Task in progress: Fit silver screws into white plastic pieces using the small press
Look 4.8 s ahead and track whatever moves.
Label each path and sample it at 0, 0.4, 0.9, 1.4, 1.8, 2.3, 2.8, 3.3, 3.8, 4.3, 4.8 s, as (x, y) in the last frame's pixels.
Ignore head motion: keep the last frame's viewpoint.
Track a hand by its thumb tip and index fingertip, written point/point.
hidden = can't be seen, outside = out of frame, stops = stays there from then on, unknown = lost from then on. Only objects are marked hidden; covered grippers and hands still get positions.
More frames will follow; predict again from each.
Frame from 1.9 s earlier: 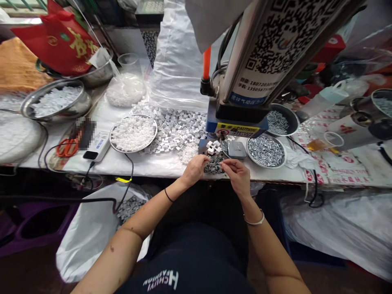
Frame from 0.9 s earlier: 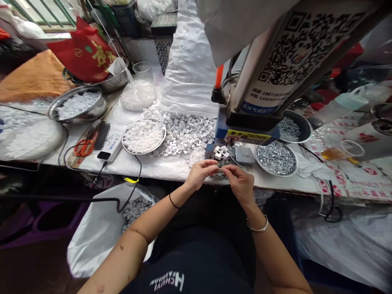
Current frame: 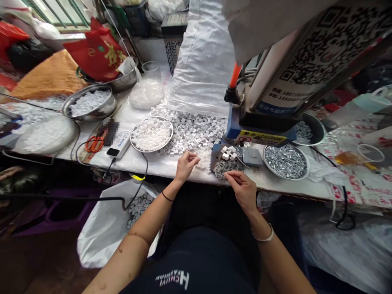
bunch of assembled white plastic pieces: (229, 153) (229, 153) (229, 153) (229, 153) hidden hidden hidden hidden (229, 153) (163, 191) hidden
white plastic piece: hidden (218, 171) (227, 173) (230, 165) (229, 150) (227, 150) (231, 150) (232, 151) (232, 151) hidden hidden
left hand: (200, 158)/(197, 157) (220, 173)/(220, 157) (222, 178)/(230, 167) (227, 171)/(230, 157) (232, 156)/(231, 143) (232, 156)/(231, 143) (233, 155)/(234, 149) (236, 155)/(234, 149) (237, 154)/(235, 149) (169, 191)/(172, 184) (194, 161)/(196, 159)
right hand: (226, 175)/(226, 173) (223, 171)/(220, 169) (224, 176)/(226, 174) (233, 168)/(229, 164) (233, 150)/(229, 150) (234, 152)/(226, 152) (250, 160)/(242, 148) (259, 167)/(251, 157) (254, 170)/(248, 159) (252, 169)/(250, 161) (250, 171)/(249, 162)

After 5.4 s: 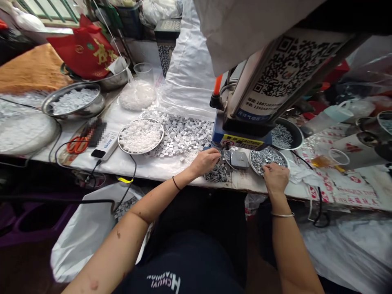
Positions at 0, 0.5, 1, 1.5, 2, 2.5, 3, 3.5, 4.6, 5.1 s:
white plastic piece: hidden hidden hidden hidden hidden (204, 172) (210, 173) (220, 151) (218, 152) (217, 156)
silver screw: hidden hidden (235, 170) (215, 168) (214, 170) (207, 170) hidden hidden hidden hidden
left hand: (219, 157)/(224, 158) (220, 157)/(225, 156) (211, 169)/(211, 170) (215, 169)/(212, 169) (185, 159)/(185, 157) (203, 170)/(203, 170) (209, 172)/(209, 172) (216, 160)/(215, 151) (221, 158)/(221, 154) (218, 152)/(219, 151)
right hand: (265, 165)/(265, 167) (266, 164)/(266, 165) (238, 170)/(238, 167) (217, 170)/(216, 169) (215, 172)/(214, 169) (209, 173)/(207, 171) (212, 182)/(207, 175) (223, 155)/(221, 153) (239, 173)/(233, 162) (259, 164)/(259, 165)

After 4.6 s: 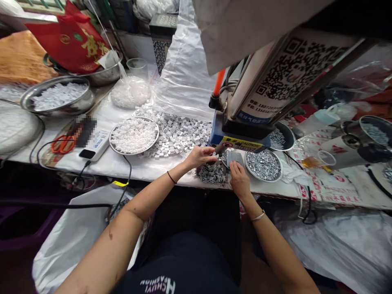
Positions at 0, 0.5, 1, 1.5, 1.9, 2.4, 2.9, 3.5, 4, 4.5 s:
silver screw: hidden hidden hidden (250, 162) (212, 165) (211, 166) (207, 167) (210, 171) (205, 168) hidden
left hand: (218, 160)/(217, 155) (214, 154)/(215, 152) (215, 157)/(210, 149) (209, 163)/(209, 166) (214, 166)/(212, 170) (212, 165)/(212, 168) (209, 166)/(209, 170) (185, 154)/(184, 155) (202, 169)/(204, 168) (205, 169)/(207, 172)
right hand: (235, 174)/(229, 163) (254, 165)/(254, 165) (258, 165)/(257, 166) (251, 165)/(248, 161) (216, 166)/(218, 166) (213, 168)/(213, 167) (208, 170)/(206, 167) (211, 173)/(210, 171) (207, 171)/(204, 169) (208, 180)/(203, 175)

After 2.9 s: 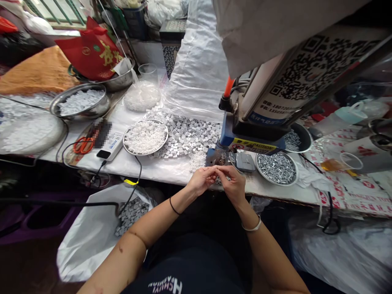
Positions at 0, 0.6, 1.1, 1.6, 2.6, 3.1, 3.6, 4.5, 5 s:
white plastic piece: hidden hidden (212, 173) (213, 175) (224, 151) (226, 153) (224, 154) (224, 155) (224, 151)
left hand: (218, 167)/(218, 172) (193, 155)/(192, 156) (211, 170)/(213, 170) (214, 170)/(215, 174) (224, 153)/(224, 152) (223, 153)/(226, 152) (222, 153)/(225, 153) (227, 160)/(225, 157) (228, 151)/(226, 150)
right hand: (217, 171)/(215, 169) (220, 175)/(219, 172) (216, 172)/(213, 170) (217, 181)/(212, 177) (233, 172)/(234, 170) (228, 156)/(228, 155) (226, 157)/(224, 156) (247, 176)/(241, 164) (232, 156)/(228, 152)

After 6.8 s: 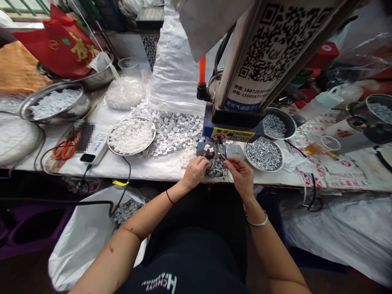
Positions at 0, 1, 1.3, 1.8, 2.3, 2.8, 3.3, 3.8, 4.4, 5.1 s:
white plastic piece: hidden hidden hidden hidden (192, 147) (207, 167) (208, 169) (207, 171) (213, 146) (212, 147)
silver screw: (225, 161) (209, 162) (215, 164) (216, 168) (217, 167) (209, 166) hidden hidden hidden hidden
left hand: (210, 164)/(210, 166) (196, 151)/(200, 148) (182, 142)/(183, 142) (181, 144)/(183, 143) (190, 148)/(191, 145) (207, 165)/(208, 161) (207, 166)/(209, 161) (208, 168)/(209, 164) (210, 147)/(213, 143) (215, 153)/(216, 147)
right hand: (226, 162)/(226, 159) (211, 164)/(207, 161) (216, 167)/(215, 163) (218, 170)/(218, 167) (219, 170)/(220, 167) (211, 168)/(208, 166) (210, 175)/(206, 169) (209, 176)/(205, 171) (215, 147)/(213, 147) (225, 152)/(220, 144)

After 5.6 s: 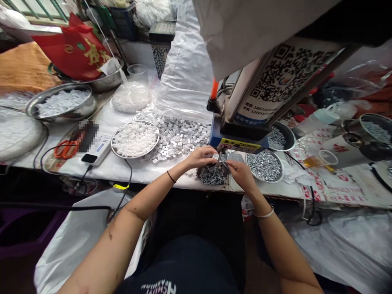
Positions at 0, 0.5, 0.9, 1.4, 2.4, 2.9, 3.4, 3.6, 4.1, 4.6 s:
silver screw: hidden hidden hidden hidden hidden hidden hidden hidden (261, 170) (219, 173)
left hand: (217, 162)/(217, 157) (215, 149)/(212, 150) (216, 152)/(210, 153) (215, 153)/(210, 153) (210, 161)/(208, 160) (207, 167)/(206, 169) (206, 168)/(206, 167) (206, 169)/(207, 167) (205, 172)/(204, 169) (212, 174)/(210, 171)
right hand: (230, 166)/(224, 161) (218, 153)/(217, 152) (218, 153)/(219, 153) (219, 152)/(222, 152) unknown

